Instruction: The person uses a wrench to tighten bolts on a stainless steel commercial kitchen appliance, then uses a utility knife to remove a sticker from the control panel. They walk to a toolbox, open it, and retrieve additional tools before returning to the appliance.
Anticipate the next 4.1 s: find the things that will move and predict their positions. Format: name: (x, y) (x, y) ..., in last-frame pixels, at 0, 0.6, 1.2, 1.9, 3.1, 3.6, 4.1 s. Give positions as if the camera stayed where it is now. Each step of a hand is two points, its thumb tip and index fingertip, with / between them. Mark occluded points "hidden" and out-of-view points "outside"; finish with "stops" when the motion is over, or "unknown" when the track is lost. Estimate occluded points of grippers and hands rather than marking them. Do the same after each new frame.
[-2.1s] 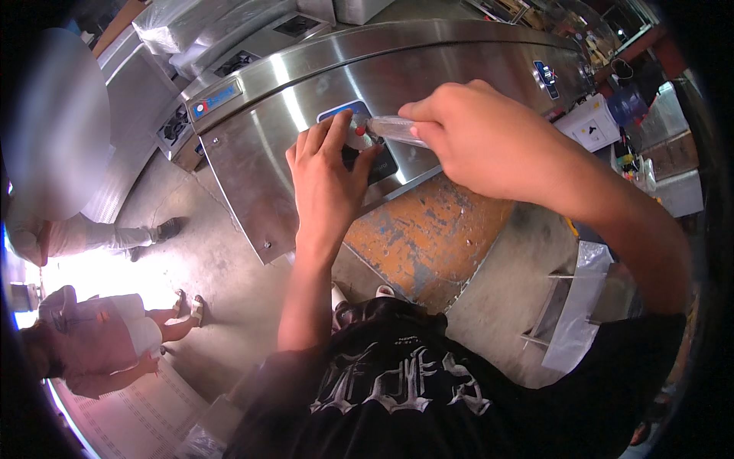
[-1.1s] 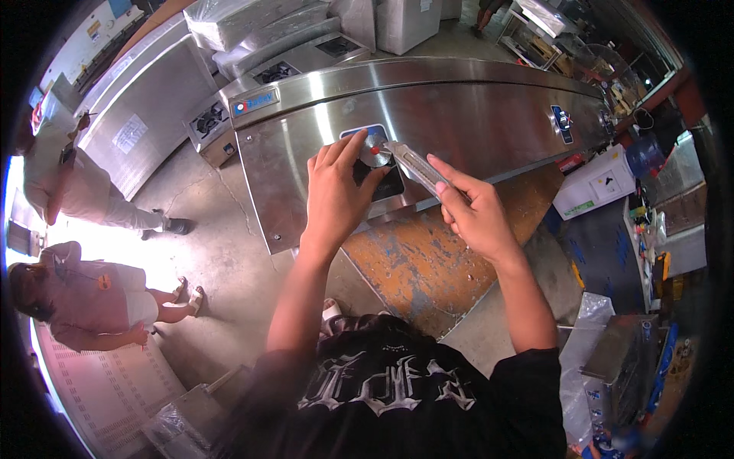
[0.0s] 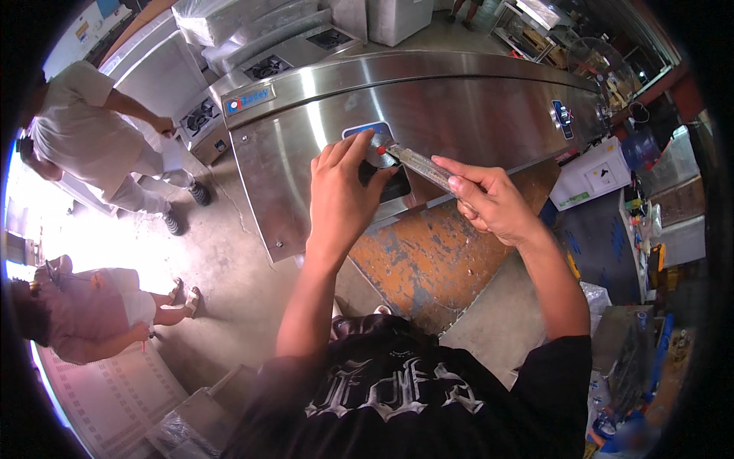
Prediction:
silver utility knife with green end: (430, 171) (450, 186) (471, 311) (464, 335) (446, 239) hidden hidden
left hand: (386, 172)/(372, 133) (368, 181)/(346, 144) (326, 323)/(330, 323) (330, 386)/(332, 382) (388, 435)/(390, 434) (366, 444)/(365, 448) (365, 442)/(366, 445)
right hand: (452, 181)/(434, 162) (465, 205)/(454, 178) (476, 311)/(470, 303) (466, 332)/(458, 331) (437, 241)/(440, 240) unknown

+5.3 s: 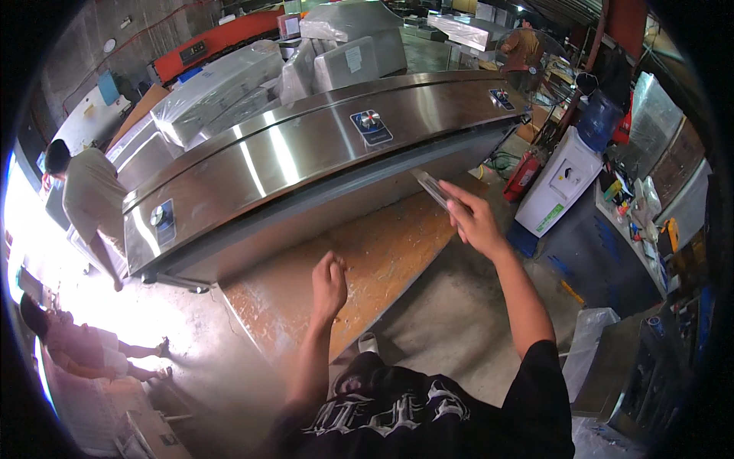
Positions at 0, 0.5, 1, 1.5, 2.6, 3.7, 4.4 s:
silver utility knife with green end: (440, 193) (397, 119) (394, 115) (393, 118) (394, 122) (397, 130) (392, 150)
left hand: (332, 263)/(339, 270) (376, 130)/(356, 117) (377, 132)/(356, 121) (378, 133)/(357, 122) (379, 132)/(357, 122) (385, 126)/(380, 128) (401, 145)/(399, 147)
right hand: (449, 205)/(441, 187) (407, 121)/(398, 115) (401, 113)/(390, 112) (401, 115)/(394, 117) (401, 119)/(392, 117) (410, 133)/(398, 132) (411, 156)/(394, 147)

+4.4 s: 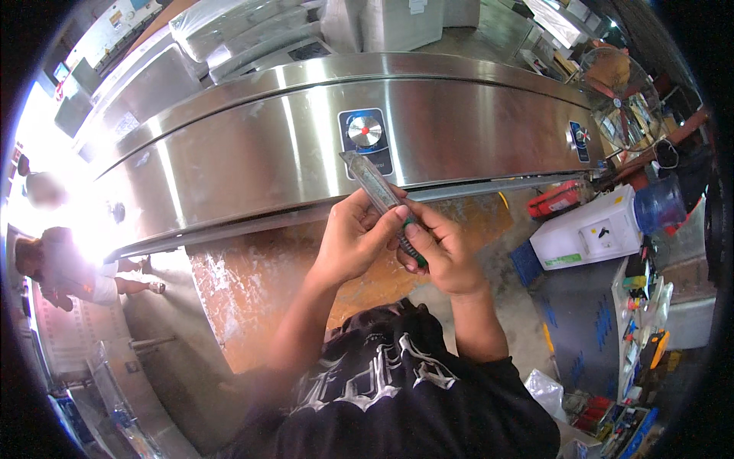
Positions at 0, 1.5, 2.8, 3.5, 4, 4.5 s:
silver utility knife with green end: (385, 204) (416, 143) (417, 152) (403, 130) (409, 149) (404, 155)
left hand: (401, 206)/(400, 198) (383, 156)/(362, 126) (384, 152)/(363, 120) stops
right hand: (409, 230)/(392, 195) (420, 151)/(406, 128) (420, 161)/(412, 134) (409, 133)/(408, 123) (407, 156)/(405, 135) (404, 165)/(403, 143)

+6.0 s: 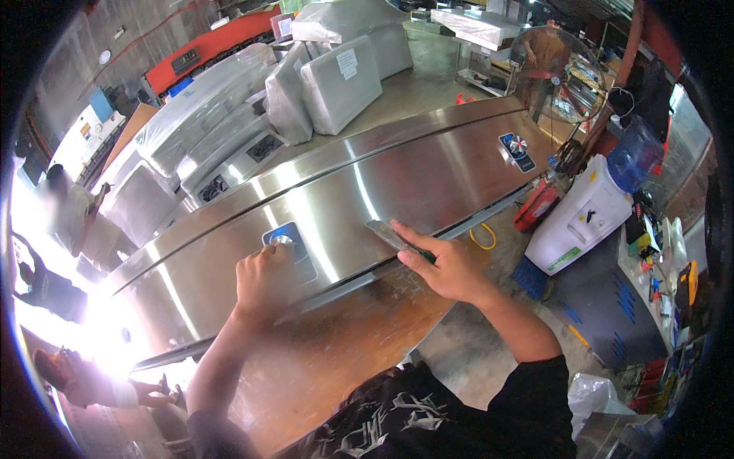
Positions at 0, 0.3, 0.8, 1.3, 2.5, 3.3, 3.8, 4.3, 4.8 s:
silver utility knife with green end: (400, 242) (405, 245) (398, 244) (454, 244) (533, 142) (532, 149) (536, 138) (533, 148) (533, 137)
left hand: (287, 259)/(282, 258) (285, 254)/(278, 257) (247, 243)/(249, 249) (366, 346)/(373, 353) (503, 149)/(499, 144) (503, 150)/(498, 143) (505, 150)/(498, 143) (507, 149)/(501, 141) (517, 157)/(500, 143)
right hand: (403, 256)/(394, 223) (408, 259)/(401, 228) (395, 258)/(390, 230) (450, 256)/(443, 234) (540, 144)/(524, 135) (538, 152)/(523, 142) (539, 139)/(525, 132) (540, 149)/(525, 141) (540, 141)/(524, 134)

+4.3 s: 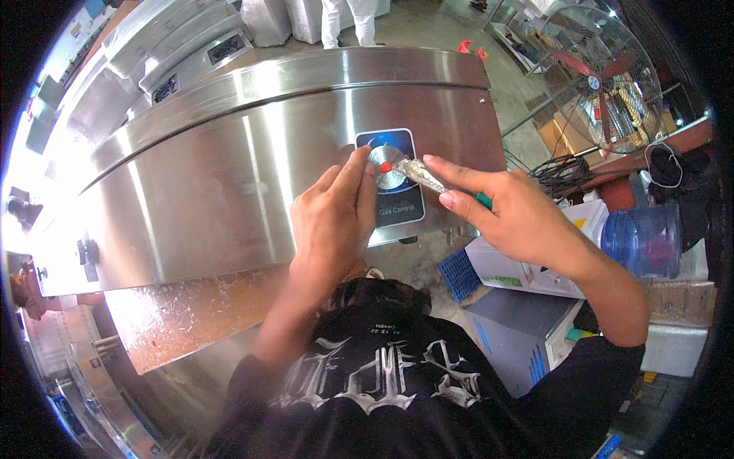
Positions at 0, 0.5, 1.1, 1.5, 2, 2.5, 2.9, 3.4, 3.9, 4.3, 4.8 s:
silver utility knife with green end: (442, 186) (445, 168) (443, 152) (444, 147) (461, 175) (467, 170) (442, 150) (453, 168) (446, 173) (475, 159) (570, 198)
left hand: (370, 170)/(368, 149) (391, 191)/(366, 152) (405, 197)/(376, 147) (403, 202)/(377, 149) (403, 202)/(378, 150) (400, 199)/(371, 152) (399, 194)/(370, 151) (401, 196)/(374, 150) (395, 195)/(364, 157) (344, 195)/(318, 170) (310, 322)/(313, 318)
right hand: (452, 199)/(437, 163) (457, 184)/(429, 151) (474, 169)/(429, 138) (480, 157)/(429, 139) (484, 195)/(444, 153) (479, 207)/(432, 161) (455, 169)/(416, 138) (462, 186)/(440, 153) (453, 183)/(429, 152) (477, 179)/(459, 135) (575, 192)/(568, 159)

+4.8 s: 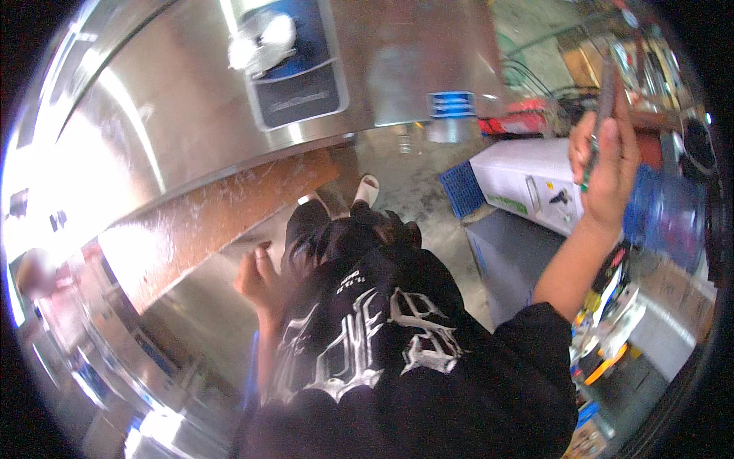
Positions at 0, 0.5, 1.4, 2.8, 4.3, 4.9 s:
silver utility knife with green end: (601, 122) (489, 263) (469, 211) (462, 216) (560, 323) (566, 323)
left hand: (257, 249)/(263, 243) (382, 225)/(393, 222) (421, 118)/(413, 118) (427, 150)/(422, 149) (559, 297)/(555, 293) (567, 285)/(569, 274)
right hand: (610, 113)/(600, 67) (501, 253)/(488, 242) (465, 203)/(469, 211) (458, 214)/(457, 220) (560, 319)/(564, 314) (568, 312)/(575, 304)

